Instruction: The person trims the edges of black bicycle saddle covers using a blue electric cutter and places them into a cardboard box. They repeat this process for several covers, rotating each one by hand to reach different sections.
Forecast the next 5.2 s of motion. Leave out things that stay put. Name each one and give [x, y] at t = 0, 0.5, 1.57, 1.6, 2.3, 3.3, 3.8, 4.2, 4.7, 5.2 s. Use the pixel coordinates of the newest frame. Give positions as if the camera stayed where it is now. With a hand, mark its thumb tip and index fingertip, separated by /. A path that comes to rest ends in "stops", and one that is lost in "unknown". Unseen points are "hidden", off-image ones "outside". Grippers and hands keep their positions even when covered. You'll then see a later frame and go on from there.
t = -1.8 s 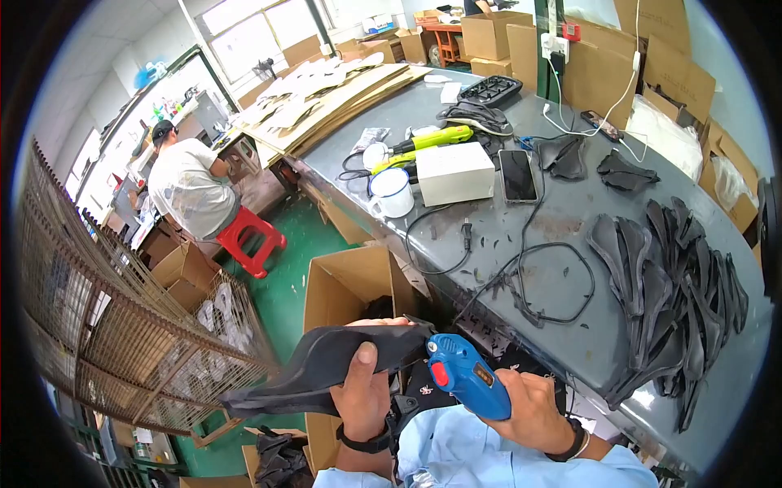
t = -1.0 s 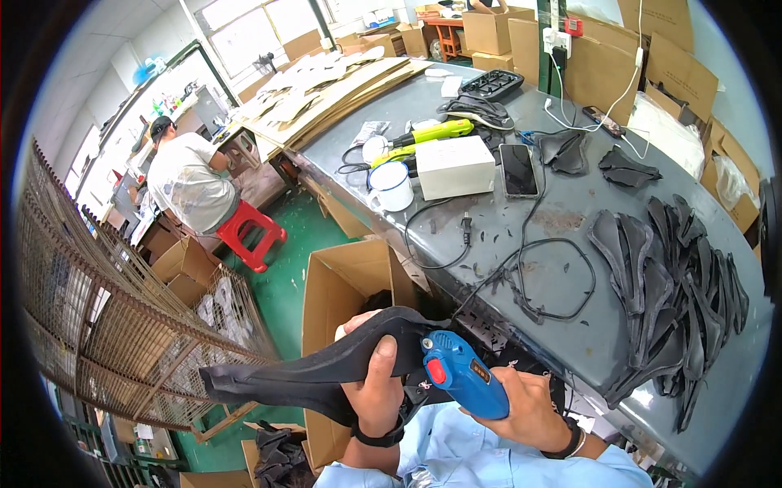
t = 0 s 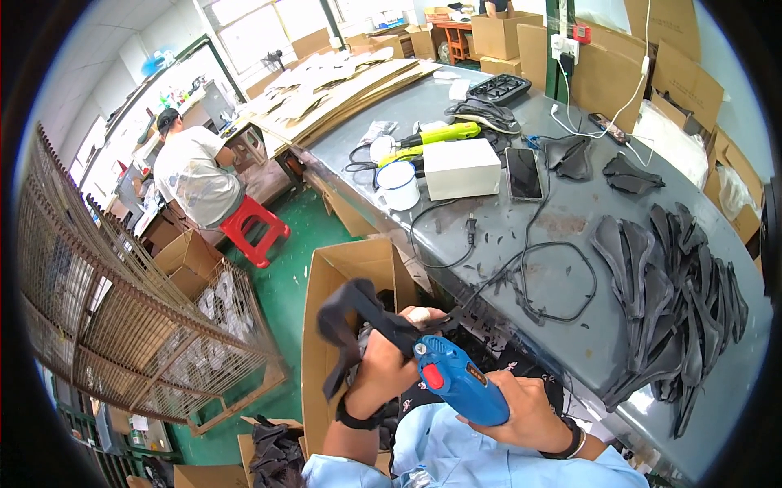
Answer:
black saddle cover: [364, 321] [381, 343] [359, 379] [359, 378] [298, 358] [354, 324] [370, 336] [366, 357] [373, 344] [404, 365]
left hand: [436, 343]/[441, 318] [451, 358]/[451, 333] [385, 343]/[377, 316] [385, 343]/[379, 317] [378, 355]/[393, 333] [415, 347]/[425, 309] [382, 321]/[364, 299] [397, 340]/[369, 315] [399, 342]/[396, 315] [428, 376]/[441, 349]
right hand: [463, 420]/[481, 381] [459, 428]/[476, 376] [470, 410]/[483, 373] [472, 409]/[482, 372] [480, 413]/[487, 380] [477, 404]/[489, 371] [463, 405]/[484, 372] [455, 413]/[478, 375] [466, 404]/[479, 374] [464, 405]/[483, 369]

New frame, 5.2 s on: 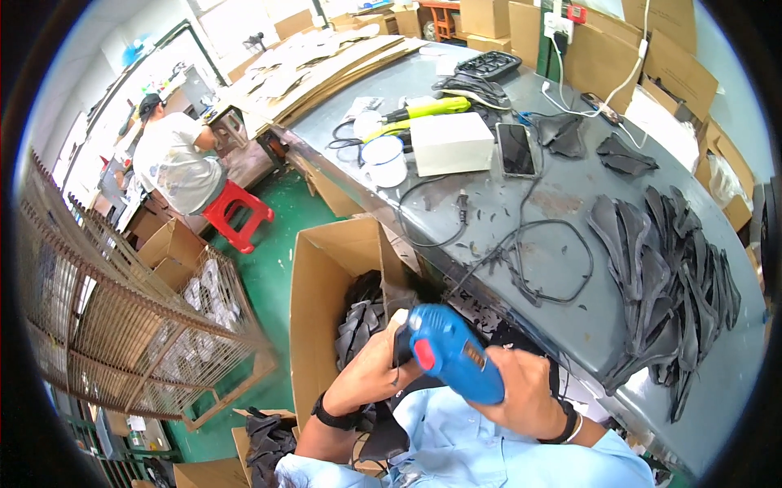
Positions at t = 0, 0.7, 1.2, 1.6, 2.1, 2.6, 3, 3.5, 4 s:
blue electric cutter: [453, 353] [492, 308] [464, 352] [505, 332] [505, 340] [504, 362] [545, 355] [598, 293] [484, 343]
black saddle cover: [398, 354] [393, 328] [337, 294] [360, 291] hidden hidden hidden hidden hidden
black saddle cover: [621, 238] [621, 238] [621, 238] [621, 238] [621, 238] [621, 238] [614, 238] [524, 315] [435, 283]
left hand: [424, 365]/[437, 335] [403, 325]/[410, 313] [393, 311]/[390, 298] [356, 287]/[359, 286] [408, 301]/[414, 300] [594, 253]/[590, 258] [603, 236]/[596, 240] [506, 347]/[516, 323] [443, 323]/[442, 299]
right hand: [463, 393]/[482, 356] [476, 355]/[508, 316] [476, 384]/[489, 355] [495, 369]/[523, 340] [494, 378]/[523, 348] [505, 392]/[529, 361] [528, 383]/[561, 354] [564, 321]/[589, 309] [472, 389]/[508, 349]

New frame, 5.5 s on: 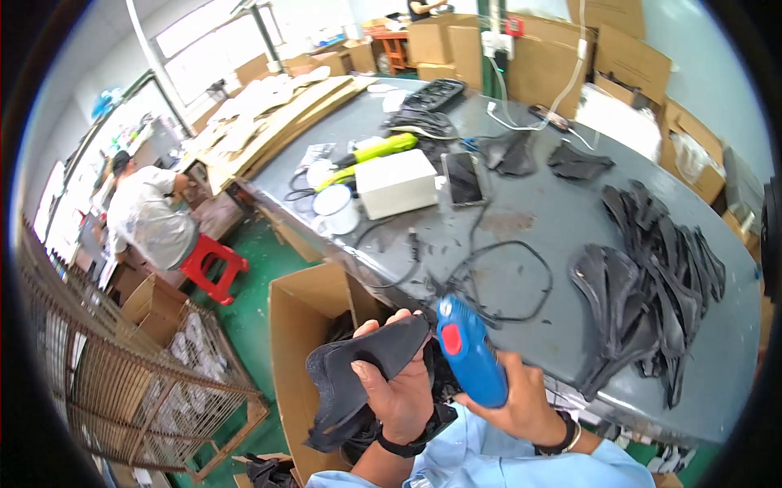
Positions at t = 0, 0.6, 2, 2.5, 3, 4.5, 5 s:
blue electric cutter: [469, 351] [445, 376] [449, 383] [441, 390] [437, 398] [442, 383] [437, 393]
black saddle cover: [360, 366] [342, 383] [319, 386] [308, 330] [347, 365] [315, 404] [265, 375]
left hand: [350, 366]/[371, 320] [338, 394]/[342, 337] [383, 356]/[374, 330] [388, 363]/[395, 337] [422, 357]/[433, 339] [373, 362]/[366, 336] [364, 373]/[375, 356]
right hand: [458, 401]/[492, 356] [448, 420]/[470, 379] [464, 425]/[473, 383] [465, 424]/[469, 387] [453, 444]/[454, 397] [461, 424]/[463, 382] [465, 427]/[463, 393]

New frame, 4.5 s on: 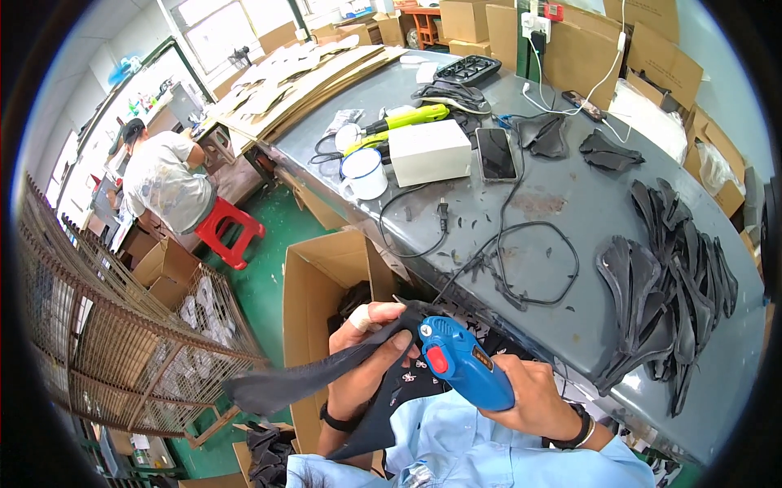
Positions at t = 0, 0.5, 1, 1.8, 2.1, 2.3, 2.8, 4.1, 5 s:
blue electric cutter: [464, 361] [457, 372] [449, 381] [452, 362] [448, 364] [448, 363] [446, 374] [474, 353] [469, 362]
black saddle cover: [336, 376] [281, 341] [320, 331] [354, 339] [355, 348] [360, 348] [383, 343] [362, 329] [331, 313]
left hand: [400, 334]/[394, 305] [388, 344]/[399, 327] [421, 356]/[435, 328] [367, 328]/[343, 302] [375, 336]/[354, 310] [382, 333]/[364, 309] [403, 356]/[413, 332] [361, 353]/[367, 321] [366, 335]/[374, 310]
right hand: [479, 406]/[487, 362] [481, 409]/[484, 373] [472, 415]/[476, 379] [468, 404]/[476, 366] [460, 408]/[472, 367] [466, 406]/[474, 367] [466, 416]/[471, 374] [470, 398]/[498, 358] [485, 395]/[495, 364]

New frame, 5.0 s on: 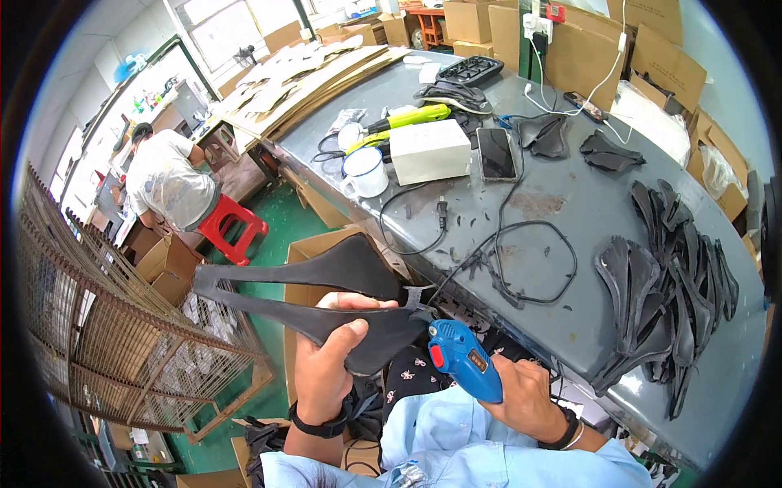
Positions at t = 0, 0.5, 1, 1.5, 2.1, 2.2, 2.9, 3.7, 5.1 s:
blue electric cutter: [464, 359] [476, 350] [471, 343] [462, 353] [543, 382] [545, 381] [572, 301] [545, 296] [456, 373]
black saddle cover: [328, 305] [355, 291] [323, 312] hidden hidden hidden hidden hidden hidden
black saddle cover: [628, 282] [628, 282] [628, 282] [628, 282] [620, 276] [618, 272] [505, 343] [482, 346] [408, 305]
left hand: [360, 326]/[369, 302] [360, 304]/[362, 297] [319, 317]/[325, 316] [366, 259]/[373, 255] [611, 290]/[600, 287] [608, 288]/[600, 283] [471, 338]/[478, 323] [451, 346]/[452, 337] [397, 346]/[377, 323]
right hand: [480, 392]/[490, 360] [483, 388]/[496, 356] [471, 380]/[487, 347] [471, 393]/[488, 356] [523, 414]/[559, 378] [526, 412]/[562, 377] [543, 342]/[570, 319] [517, 349]/[547, 312] [456, 414]/[481, 377]

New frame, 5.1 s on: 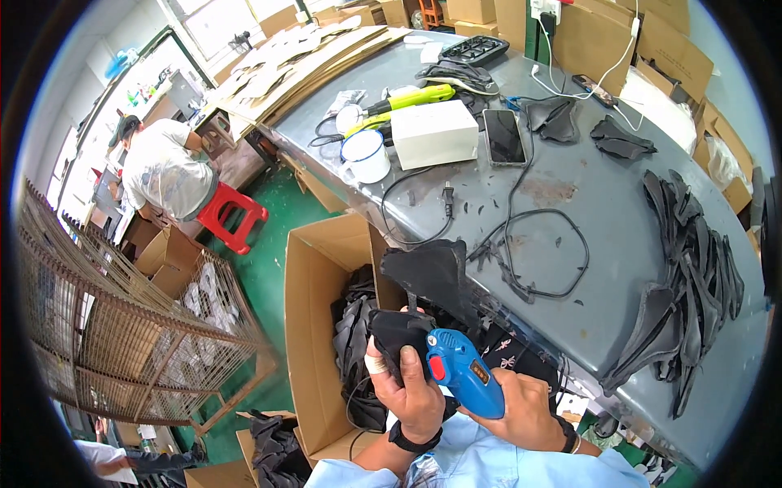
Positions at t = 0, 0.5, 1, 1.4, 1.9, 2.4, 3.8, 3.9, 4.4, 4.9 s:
blue electric cutter: [464, 372] [477, 364] [587, 278] [593, 268] [532, 318] [468, 364] [474, 364] [475, 364] [473, 366] [466, 375]
black saddle cover: [415, 305] [451, 304] [503, 367] [466, 357] [363, 364] [348, 371] [337, 350] [340, 356] [336, 365] [334, 303]
left hand: [403, 348]/[382, 322] [437, 353]/[429, 324] [499, 356]/[493, 320] [532, 349]/[546, 338] [420, 323]/[449, 288] [347, 362]/[356, 308] [391, 340]/[383, 306] [380, 337]/[374, 303] [406, 334]/[391, 306] [408, 347]/[418, 324]
right hand: [463, 414]/[491, 376] [472, 409]/[502, 367] [559, 334]/[583, 297] [561, 322]/[571, 302] [512, 370]/[551, 327] [458, 413]/[491, 367] [483, 402]/[498, 364] [485, 401]/[500, 364] [472, 411]/[497, 370] [483, 412]/[494, 375]

